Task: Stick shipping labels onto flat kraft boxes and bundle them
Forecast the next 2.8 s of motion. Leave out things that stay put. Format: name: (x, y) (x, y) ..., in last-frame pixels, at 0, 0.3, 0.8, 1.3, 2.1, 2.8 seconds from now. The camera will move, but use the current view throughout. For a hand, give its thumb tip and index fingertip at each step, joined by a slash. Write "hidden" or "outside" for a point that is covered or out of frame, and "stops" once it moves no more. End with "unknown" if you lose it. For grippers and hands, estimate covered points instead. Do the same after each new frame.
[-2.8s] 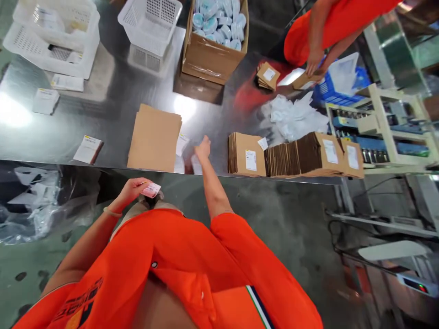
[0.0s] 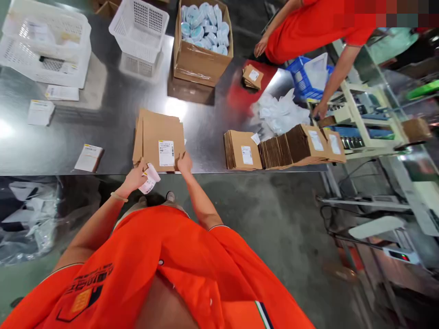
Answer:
handful of shipping labels: (149, 179) (165, 177) (172, 183) (159, 180) (161, 179) (162, 179)
flat kraft box: (163, 142) (210, 149) (209, 152) (209, 152) (209, 152) hidden
flat kraft box: hidden (157, 139) (157, 139) (157, 139) (157, 139) (208, 144)
white shipping label: (166, 154) (209, 156) (210, 158) (210, 158) (210, 158) hidden
white shipping label: hidden hidden hidden (162, 157) (163, 126) (209, 136)
left hand: (147, 179)/(145, 161) (168, 175)/(154, 158) (175, 175)/(169, 167) (165, 184)/(162, 180) unknown
right hand: (184, 154)/(183, 154) (222, 157)/(223, 155) (169, 170)/(170, 170) (169, 144)/(169, 147) (149, 129)/(153, 118) (219, 150)/(217, 152)

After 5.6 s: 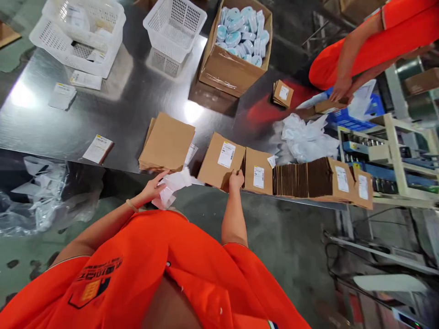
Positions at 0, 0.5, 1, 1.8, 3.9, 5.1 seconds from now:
handful of shipping labels: (167, 191) (150, 196) (161, 189) hidden (167, 178) (160, 171)
white shipping label: (226, 154) (225, 164) (225, 164) (225, 164) hidden hidden
white shipping label: hidden hidden hidden (167, 161) (220, 159) (220, 159)
right hand: (232, 167)/(229, 168) (155, 202)/(154, 196) (158, 177)/(158, 174) (177, 147)/(175, 148) (167, 171)/(174, 167) (181, 131)/(186, 123)

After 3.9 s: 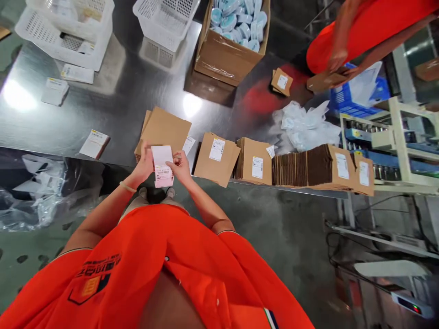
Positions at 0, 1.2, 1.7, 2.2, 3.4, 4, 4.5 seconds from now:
handful of shipping labels: (163, 169) (157, 163) (149, 168) (159, 177) (157, 166) (159, 168) (163, 165)
flat kraft box: (165, 134) (165, 134) (164, 139) (216, 155) stops
white shipping label: hidden (170, 131) (169, 130) (218, 147) stops
left hand: (156, 149)/(155, 143) (157, 168)/(154, 175) (153, 155)/(151, 146) (163, 162)/(161, 159) unknown
right hand: (163, 162)/(170, 158) (177, 122)/(182, 114) (182, 129)/(191, 125) (218, 156)/(227, 152) (160, 158)/(162, 158) (161, 156)/(163, 154) (169, 145)/(166, 149)

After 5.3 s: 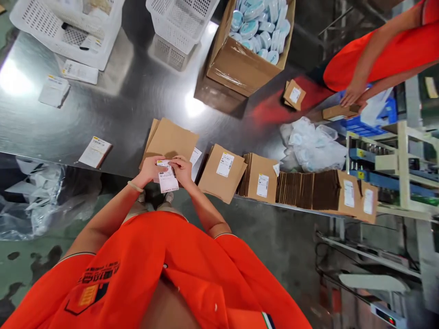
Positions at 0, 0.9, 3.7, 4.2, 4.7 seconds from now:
handful of shipping labels: (167, 177) (150, 191) hidden hidden hidden
white shipping label: hidden (172, 142) (239, 172) (203, 174) (144, 178)
bundle of labeled flat kraft boxes: hidden hidden (236, 163) (229, 178) (139, 174)
left hand: (169, 170)/(165, 160) (151, 176)/(150, 180) (219, 179)/(212, 164) (219, 188)/(209, 174) (158, 196)/(139, 185)
right hand: (170, 162)/(167, 164) (167, 133)/(177, 122) unknown

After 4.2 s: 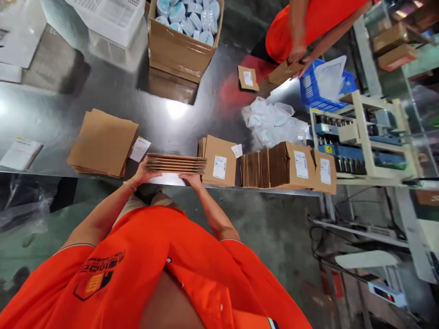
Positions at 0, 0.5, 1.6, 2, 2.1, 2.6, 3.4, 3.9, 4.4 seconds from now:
white shipping label: (125, 158) (32, 163) (169, 150) stops
bundle of labeled flat kraft boxes: (176, 164) (35, 162) (168, 161) stops
white paper slip: (140, 149) (139, 151) (177, 172) (162, 174) (158, 175) (155, 177) (169, 171) (173, 172) (198, 146)
left hand: (164, 176)/(156, 163) (60, 184)/(37, 174) (183, 162)/(181, 156) (173, 161)/(170, 162) (171, 161)/(168, 162) (168, 164)/(167, 166) (170, 162)/(168, 166) (167, 158)/(165, 152) (159, 168)/(144, 155)
right hand: (177, 174)/(183, 171) (143, 145)/(147, 143) (173, 160)/(179, 165) (174, 156)/(174, 159) (171, 158)/(171, 161) (172, 164)/(172, 166) (168, 163)/(175, 166) (173, 158)/(174, 162) (175, 140)/(179, 141)

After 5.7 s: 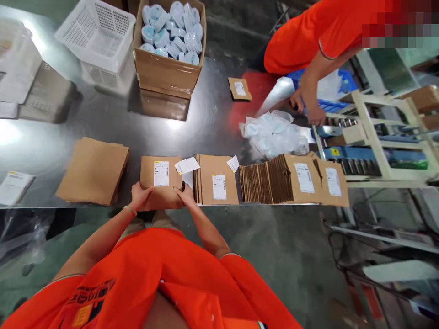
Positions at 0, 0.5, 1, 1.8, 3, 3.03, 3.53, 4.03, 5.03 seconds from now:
white shipping label: (161, 174) (168, 135) (163, 118) stops
bundle of labeled flat kraft boxes: (161, 182) (171, 143) (162, 130) (164, 125) stops
white paper slip: (187, 165) (190, 127) (182, 119) (183, 115) stops
stack of shipping labels: (15, 187) (15, 187) (20, 183) outside outside outside (1, 177) (1, 176) outside
white paper slip: hidden hidden hidden hidden hidden hidden (6, 66) (49, 101) outside
left hand: (152, 187)/(146, 185) (153, 159)/(147, 151) (26, 188)/(3, 191) outside outside outside outside/(4, 182) outside/(4, 182) outside
right hand: (174, 188)/(178, 185) (175, 145)/(174, 146) (143, 131)/(149, 127) outside unknown

